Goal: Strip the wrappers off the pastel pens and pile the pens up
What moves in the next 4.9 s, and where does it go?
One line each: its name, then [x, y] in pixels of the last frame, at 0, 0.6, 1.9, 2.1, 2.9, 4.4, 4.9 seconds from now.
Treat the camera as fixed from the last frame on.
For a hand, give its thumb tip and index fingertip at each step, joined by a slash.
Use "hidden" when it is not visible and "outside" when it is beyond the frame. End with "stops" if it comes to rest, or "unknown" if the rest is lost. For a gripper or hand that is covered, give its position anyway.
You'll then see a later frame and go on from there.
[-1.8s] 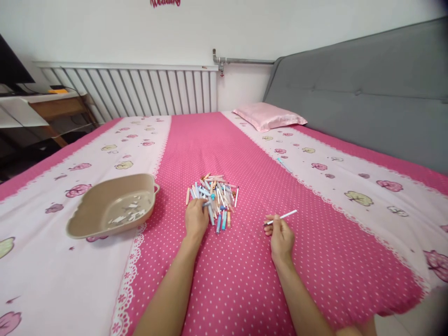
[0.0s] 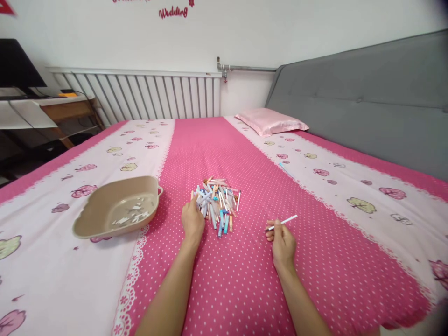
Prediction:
white pen refill: [282, 222] [287, 223] [283, 221] [282, 221] [265, 220] hidden hidden
pale blue pen barrel: [195, 199] [251, 219] [255, 227] [255, 228] [258, 230] [213, 214] [221, 217]
left hand: [196, 207]/[197, 195] [240, 227]/[248, 221] [242, 232]/[251, 229] [243, 233]/[251, 230] [260, 235]/[262, 238] [218, 218]/[214, 225] [230, 218]/[227, 227]
right hand: [277, 221]/[268, 223] [283, 219]/[305, 219] [279, 219]/[300, 214] [277, 219]/[297, 212] [269, 222]/[267, 210] [264, 224]/[264, 217] [264, 225]/[263, 218]

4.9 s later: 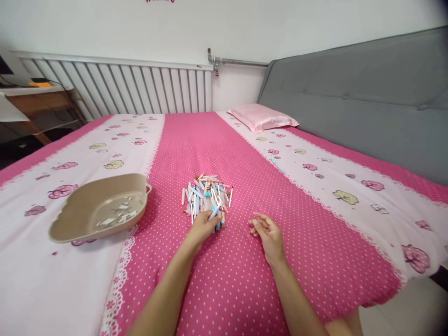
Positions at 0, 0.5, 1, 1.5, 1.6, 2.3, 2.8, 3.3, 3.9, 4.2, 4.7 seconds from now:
pale blue pen barrel: [213, 215] [201, 209] [215, 218] [241, 226] [244, 230] [251, 228] [251, 229] [250, 230] [245, 235] [244, 241] [252, 248]
turquoise upper pen sleeve: hidden hidden [216, 210] [250, 217] [249, 218] [268, 214] [267, 215] [261, 217] stops
left hand: [222, 215]/[219, 225] [211, 213]/[204, 221] [220, 221]/[211, 224] [249, 227]/[244, 238] [256, 232]/[251, 242] [254, 231]/[255, 240] [254, 231]/[255, 242] [254, 230]/[255, 242] [245, 233]/[255, 241] [248, 234]/[258, 242] [260, 239]/[261, 246]
right hand: [255, 221]/[255, 214] [254, 221]/[254, 215] [254, 221]/[254, 216] [252, 222]/[247, 216] [252, 224]/[246, 221] [267, 217]/[265, 217] [266, 218]/[263, 217] [260, 220]/[257, 220] [257, 224]/[254, 225] stops

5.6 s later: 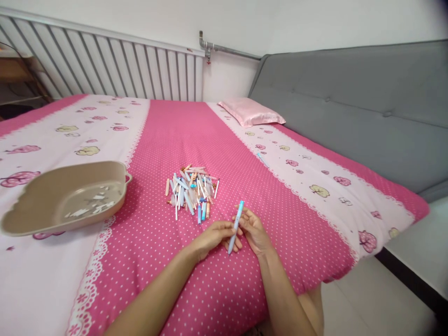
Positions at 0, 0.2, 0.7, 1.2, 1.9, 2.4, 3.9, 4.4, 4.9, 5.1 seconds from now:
pale blue pen barrel: [233, 238] [232, 238] [232, 239] [232, 238] [233, 241] [234, 234] [180, 173] [186, 176] stops
turquoise upper pen sleeve: [240, 210] [239, 210] [240, 211] [240, 212] [243, 212] [241, 209] [178, 161] [186, 164] [190, 165] [190, 165]
left hand: [240, 229]/[242, 236] [240, 229]/[242, 236] [240, 230]/[242, 236] [240, 229]/[241, 237] [240, 229]/[246, 239] [244, 227]/[240, 233] [185, 173]/[184, 175] [191, 177]/[190, 178] [194, 177]/[193, 179] [195, 177]/[193, 180]
right hand: [239, 219]/[239, 208] [240, 218]/[237, 207] [239, 220]/[236, 209] [238, 222]/[235, 208] [240, 223]/[236, 210] [239, 217]/[236, 209] [209, 174]/[206, 175] [203, 179]/[203, 181] [200, 182]/[199, 182] [202, 178]/[202, 177]

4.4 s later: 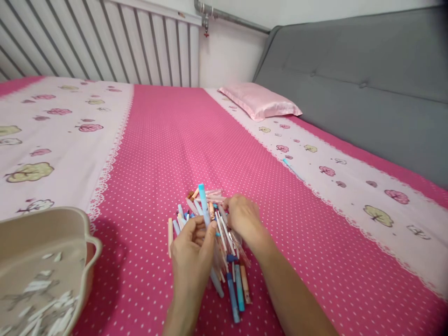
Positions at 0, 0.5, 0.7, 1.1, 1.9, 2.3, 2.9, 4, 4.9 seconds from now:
pale blue pen barrel: [206, 218] [212, 219] [212, 219] [227, 221] [219, 217] [218, 218] [227, 222] [224, 227] [226, 226]
turquoise upper pen sleeve: [203, 196] [209, 198] [211, 197] [230, 199] [215, 196] [214, 196] [234, 201] [240, 200] [242, 197]
small turquoise pen topper: hidden hidden [223, 208] [234, 187] [227, 199] [222, 208] [251, 183] [254, 186] [248, 186]
left hand: [217, 223]/[211, 220] [223, 224]/[216, 222] [224, 224]/[217, 222] [234, 230]/[228, 227] [230, 225]/[225, 214] [229, 225]/[224, 212] [232, 229]/[227, 221] stops
right hand: [226, 211]/[225, 211] [222, 216]/[220, 214] [224, 209]/[224, 206] [235, 191]/[231, 185] [231, 205]/[227, 199] [230, 211]/[220, 206] [258, 187]/[249, 181] [261, 187]/[252, 186] [263, 190]/[250, 171]

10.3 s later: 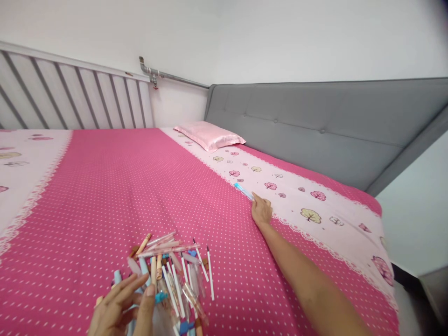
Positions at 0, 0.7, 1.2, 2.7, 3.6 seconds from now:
pastel blue pen: hidden [248, 191] [262, 194] [107, 298] [167, 282]
right hand: [255, 200]/[253, 193] [255, 200]/[255, 196] [271, 206]/[271, 201] [169, 265]/[162, 262] [164, 256]/[161, 245]

